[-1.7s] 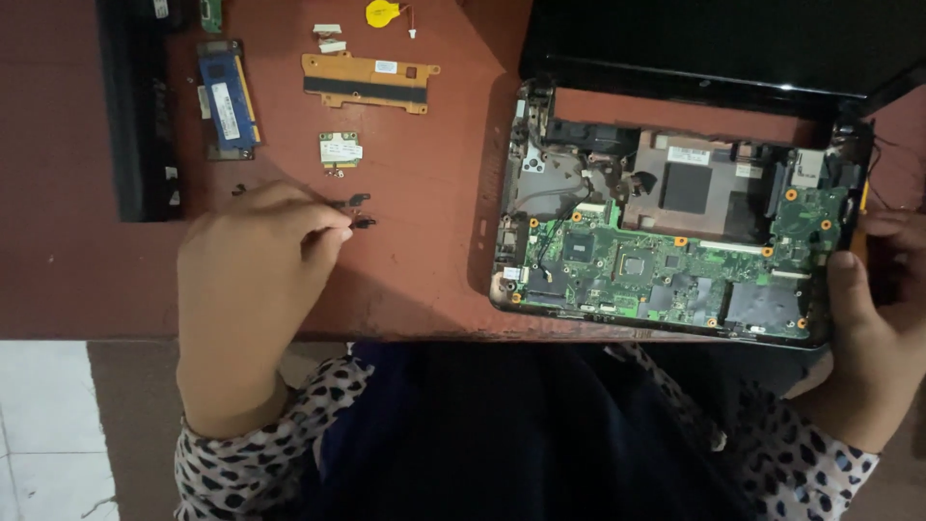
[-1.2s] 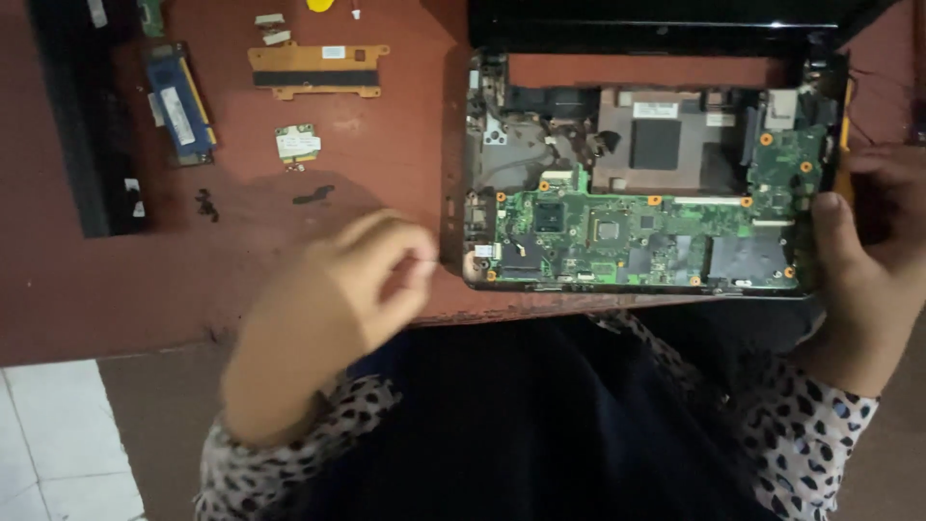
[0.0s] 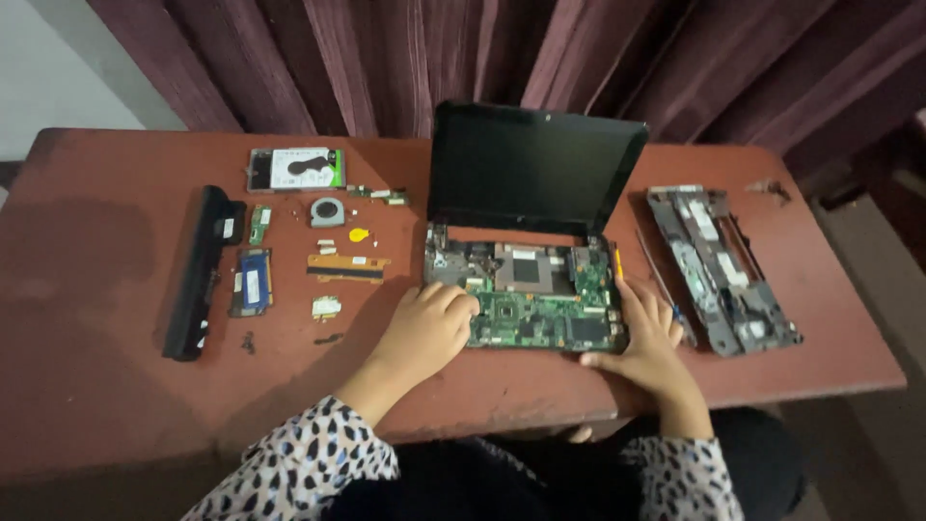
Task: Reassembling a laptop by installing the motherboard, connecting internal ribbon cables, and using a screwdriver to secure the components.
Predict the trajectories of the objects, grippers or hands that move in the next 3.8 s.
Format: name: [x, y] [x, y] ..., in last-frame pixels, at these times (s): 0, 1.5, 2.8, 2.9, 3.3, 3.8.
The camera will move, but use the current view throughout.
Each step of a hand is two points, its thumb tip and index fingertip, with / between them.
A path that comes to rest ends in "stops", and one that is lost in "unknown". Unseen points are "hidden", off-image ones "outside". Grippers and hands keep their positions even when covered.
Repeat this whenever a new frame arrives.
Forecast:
left hand: [462, 317]/[472, 309] [473, 323]/[478, 320] [469, 334]/[454, 342] [467, 334]/[453, 343] [464, 336]/[450, 349] [461, 338]/[447, 348]
right hand: [576, 368]/[617, 278] [501, 320]/[503, 322] [497, 335]/[498, 338] stops

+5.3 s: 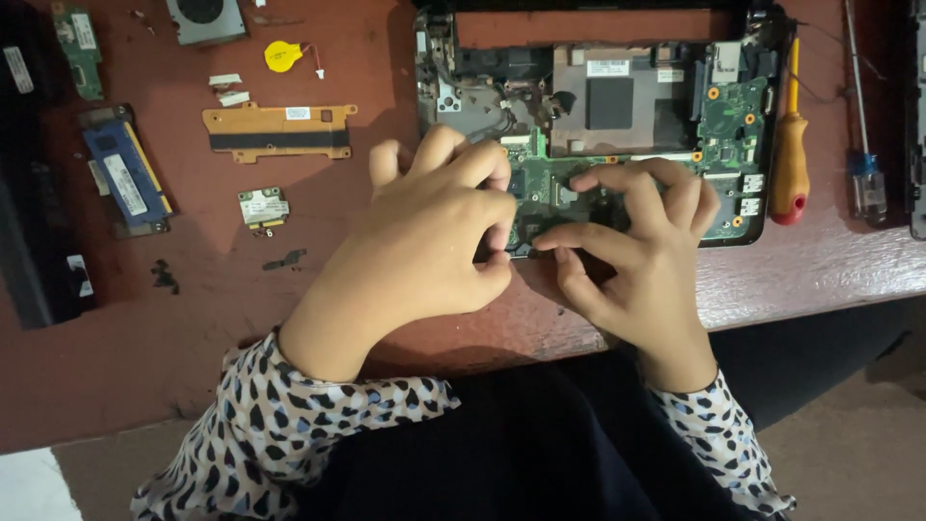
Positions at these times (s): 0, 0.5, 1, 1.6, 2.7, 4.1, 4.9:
yellow screwdriver with red cap: [790, 137] [790, 137] [790, 137] [790, 137] [790, 137] [790, 173] [795, 172]
left hand: [492, 255]/[475, 263] [492, 242]/[493, 244] [495, 246]/[493, 247] [499, 256]/[498, 257] [265, 261]/[276, 284] [279, 266]/[293, 287] [269, 255]/[291, 287]
right hand: [555, 242]/[537, 245] [553, 242]/[533, 242] [551, 244]/[531, 242] [568, 247]/[551, 242] [767, 243]/[778, 173] [792, 217]/[800, 185] [800, 217]/[812, 190]

